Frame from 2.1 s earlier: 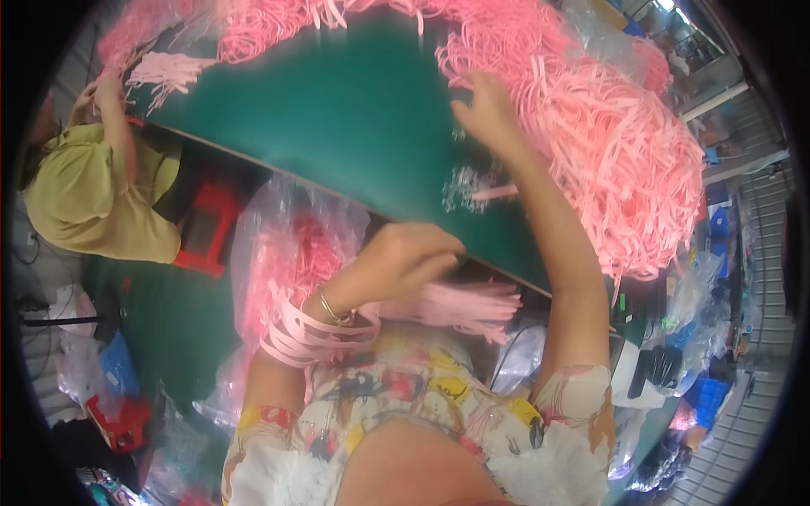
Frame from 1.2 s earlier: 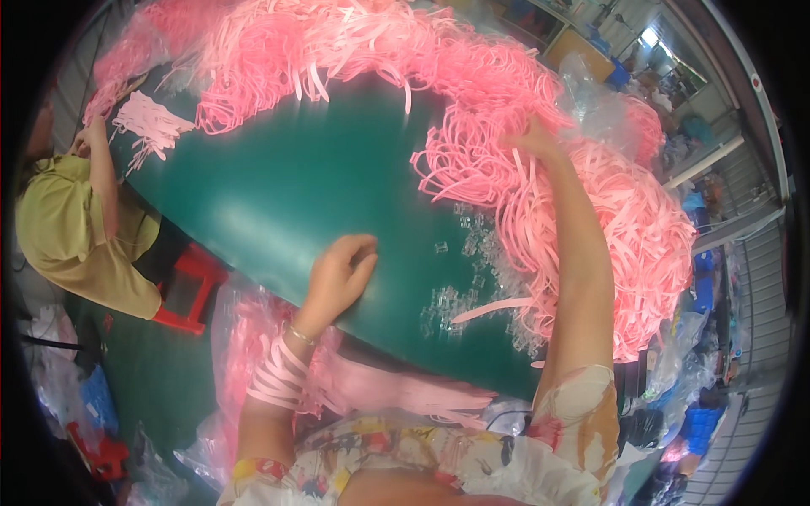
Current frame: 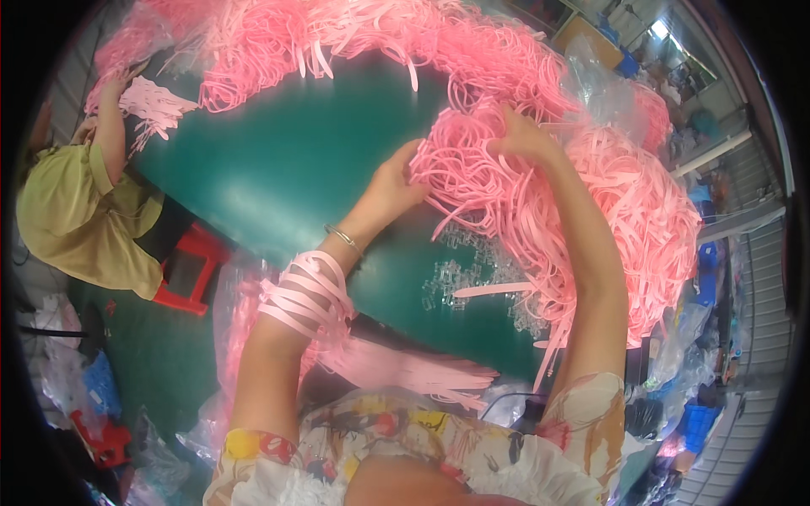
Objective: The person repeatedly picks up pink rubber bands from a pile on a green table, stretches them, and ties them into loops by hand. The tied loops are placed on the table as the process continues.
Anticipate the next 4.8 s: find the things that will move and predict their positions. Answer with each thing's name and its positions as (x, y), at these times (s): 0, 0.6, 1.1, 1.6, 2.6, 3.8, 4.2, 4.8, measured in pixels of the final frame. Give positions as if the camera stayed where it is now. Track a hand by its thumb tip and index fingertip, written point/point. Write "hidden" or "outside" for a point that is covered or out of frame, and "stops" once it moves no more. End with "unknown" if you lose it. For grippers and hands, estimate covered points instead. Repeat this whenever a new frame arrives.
bundle of pink rubber cords: (466, 158) (470, 164) (458, 157) (398, 177) (393, 179) (381, 318) stops
pink rubber cord with eyelets: hidden hidden hidden hidden (391, 284) (382, 416) (388, 412) (402, 416)
left hand: (429, 188)/(423, 146) (434, 190)/(411, 147) (439, 171)/(423, 131) (369, 201)/(360, 163) (355, 201)/(346, 172) (366, 404)/(384, 395) (375, 406)/(383, 397) (395, 413)/(401, 407)
right hand: (491, 146)/(499, 104) (491, 140)/(504, 103) (485, 128)/(489, 93) (425, 141)/(428, 112) (445, 265)/(441, 257) (455, 384)/(457, 371) (461, 379)/(459, 372) (467, 394)/(467, 387)

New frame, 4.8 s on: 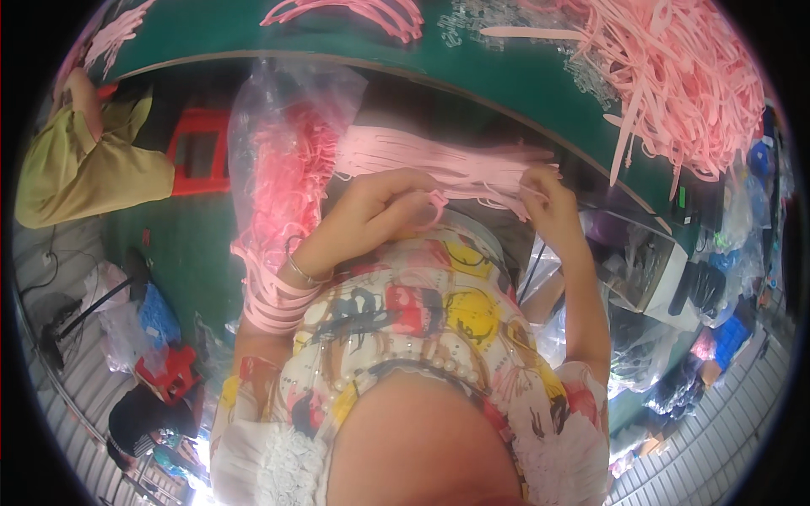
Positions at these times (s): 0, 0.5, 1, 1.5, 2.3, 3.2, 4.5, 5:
pink rubber cord with eyelets: (435, 206) (424, 215) (405, 225) (409, 228) (406, 210) (453, 207) hidden hidden
flat pale pink strap: (513, 202) (492, 243) (431, 207) (422, 214) (414, 203) (411, 206) (432, 228) (408, 212)
small clear plastic buckle: hidden hidden hidden hidden hidden hidden (456, 38) (404, 194)
left hand: (425, 200)/(434, 195) (406, 203)/(424, 204) (386, 211)/(405, 215) (392, 212)/(408, 218) (397, 195)/(403, 196) (375, 223)/(376, 228) (409, 243)/(409, 242) (396, 220)/(398, 226)
right hand: (524, 191)/(523, 182) (485, 236)/(468, 221) (437, 202)/(434, 214) (429, 203)/(429, 222) (424, 210)/(431, 200) (444, 182)/(430, 185) (461, 45)/(470, 34) (410, 190)/(404, 186)

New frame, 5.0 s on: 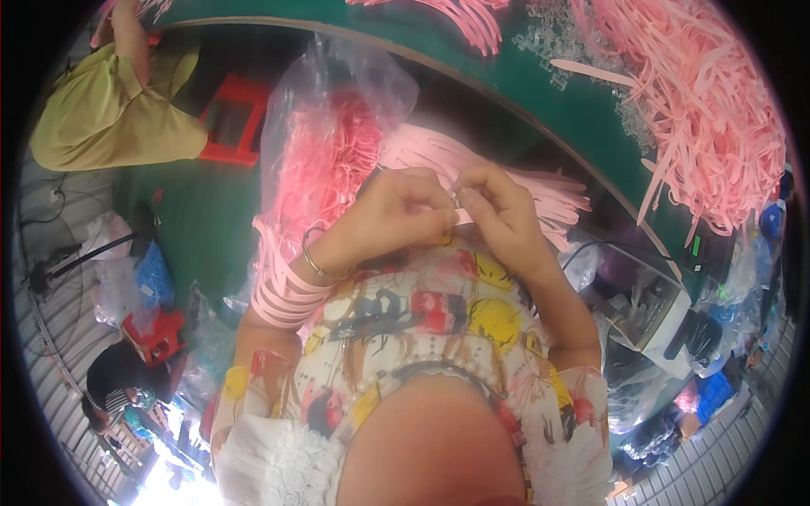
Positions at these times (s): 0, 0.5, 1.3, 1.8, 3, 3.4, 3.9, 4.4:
pink rubber cord with eyelets: hidden hidden hidden hidden hidden (421, 228) (421, 213) (506, 108)
flat pale pink strap: (458, 215) (453, 221) (461, 208) (476, 202) (456, 211) (455, 199) (461, 179) (603, 181)
small clear plastic buckle: (456, 197) (457, 218) (466, 204) (465, 202) (457, 211) (440, 201) (451, 173) (610, 190)
left hand: (446, 221)/(445, 226) (436, 227)/(438, 236) (453, 219)/(461, 197) (453, 212)/(461, 192) (440, 217)/(442, 207) (430, 198)/(432, 218) (436, 175)/(440, 163) (407, 145)/(432, 142)
right hand: (463, 195)/(456, 190) (471, 223)/(460, 213) (473, 210)/(473, 224) (474, 203)/(471, 204) (460, 200)/(461, 218) (449, 203)/(451, 201) (444, 193)/(440, 182) (618, 198)/(570, 180)

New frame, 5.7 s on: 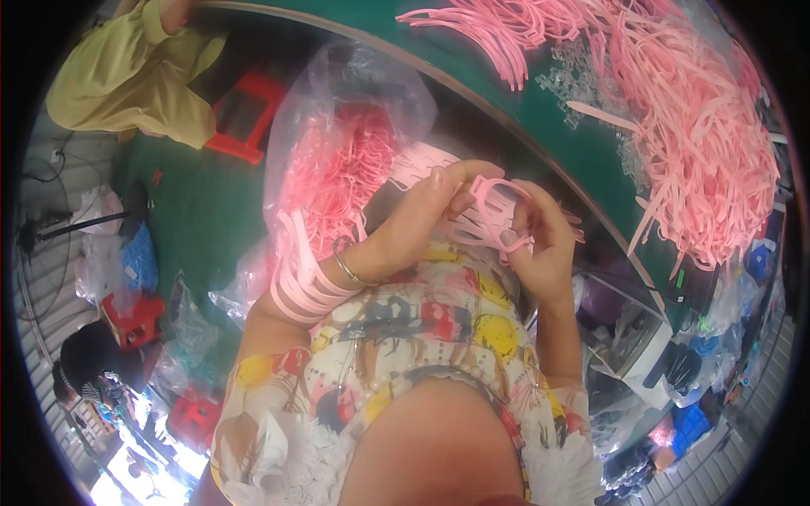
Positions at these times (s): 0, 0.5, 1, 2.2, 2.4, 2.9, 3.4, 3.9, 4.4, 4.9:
pink rubber cord with eyelets: (499, 209) (497, 235) hidden (536, 269) (535, 264) (541, 262) (540, 260) (547, 250) hidden hidden
flat pale pink strap: (487, 192) (495, 200) (493, 222) (522, 234) (529, 236) (528, 234) (519, 231) (529, 220) (532, 208) (527, 215)
left hand: (435, 162)/(492, 178) (477, 184)/(495, 164) (485, 193)/(497, 185) (499, 228)/(487, 229) (505, 231)/(495, 223) (518, 207)/(501, 220) (517, 170)/(502, 206) (527, 171)/(509, 190) (558, 136)/(566, 125) (545, 161)/(550, 151)
right hand: (504, 234)/(513, 181) (493, 240)/(501, 190) (468, 223)/(493, 169) (531, 251)/(528, 242) (540, 248)/(536, 253) (543, 251)/(541, 260) (541, 249)/(540, 257) (548, 239)/(543, 243) (552, 228)/(549, 231) (548, 232)/(548, 231)

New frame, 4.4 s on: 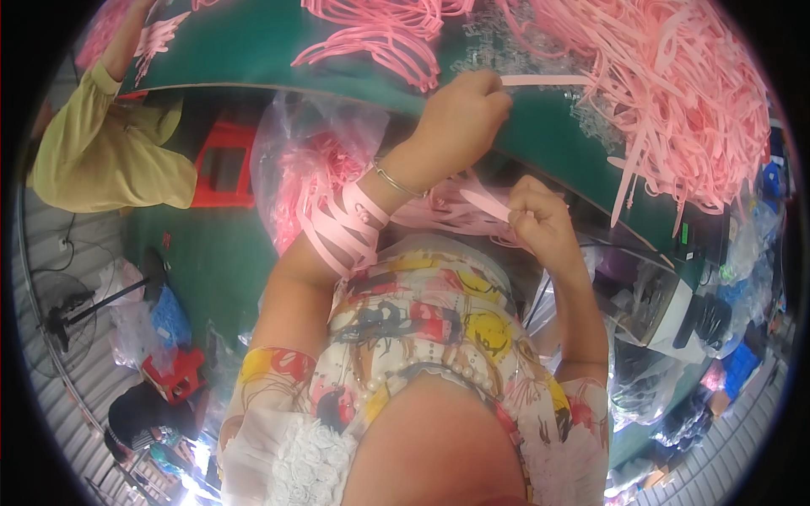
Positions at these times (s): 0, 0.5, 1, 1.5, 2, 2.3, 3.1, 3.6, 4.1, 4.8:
pink rubber cord with eyelets: hidden hidden hidden (532, 248) hidden hidden (501, 253) (501, 243) (498, 245) (480, 252)
flat pale pink strap: (487, 204) (481, 213) (478, 235) (489, 247) (493, 247) (485, 254) (475, 254) (475, 243) (462, 236) (441, 237)
small clear plastic buckle: hidden hidden (496, 213) (494, 228) (492, 242) (484, 252) (472, 253) (484, 242) (466, 234) (441, 238)
left hand: (500, 117)/(505, 103) (488, 151)/(490, 139) (485, 217)/(490, 211) (477, 240)/(494, 233) (480, 247)/(485, 238) (476, 258)/(478, 254) (464, 254)/(463, 264) (457, 243)/(465, 250) (455, 239)/(458, 247) (427, 237)/(428, 227)
right hand: (513, 219)/(512, 223) (507, 226)/(508, 224) (504, 242)/(508, 237) (507, 248)/(512, 245) (507, 249)/(505, 250) (497, 252)/(495, 255) (490, 255)/(490, 250) (472, 259)/(470, 229) (471, 245)/(470, 231) (447, 242)/(441, 231)

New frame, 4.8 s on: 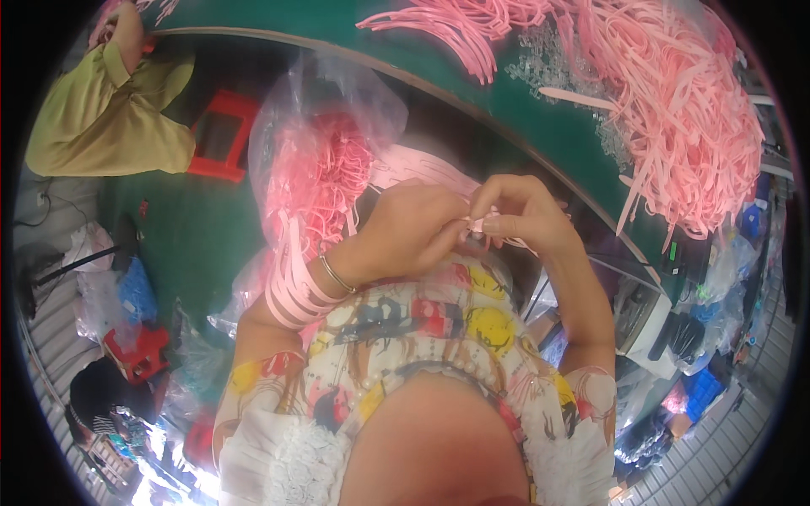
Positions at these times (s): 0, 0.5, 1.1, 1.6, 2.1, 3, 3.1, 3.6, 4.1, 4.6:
pink rubber cord with eyelets: (513, 242) (371, 150) (274, 251) hidden hidden hidden hidden hidden hidden hidden
flat pale pink strap: (476, 224) (366, 165) (271, 275) hidden hidden hidden hidden hidden hidden hidden
pink rubber cord with eyelets: hidden hidden hidden (464, 29) (496, 63) (472, 222) (470, 221) (463, 219) (471, 226) (455, 242)
flat pale pink strap: hidden hidden hidden hidden hidden hidden hidden hidden (523, 232) (478, 243)
left hand: (461, 223)/(463, 212) (340, 143)/(365, 117) (451, 188)/(471, 169) (499, 238)/(514, 221) (438, 147)/(457, 121) (464, 219)/(471, 215) (462, 217)/(470, 214) (459, 217)/(461, 213) (463, 226)/(466, 227) (444, 229)/(455, 234)
right hand: (484, 228)/(476, 218) (385, 217)/(387, 175) (283, 296)/(287, 294) (488, 46)/(491, 43) (500, 103)/(503, 90) (536, 218)/(539, 209) (540, 219)/(542, 213) (525, 230)/(526, 219) (536, 235)/(531, 229) (496, 237)/(483, 238)

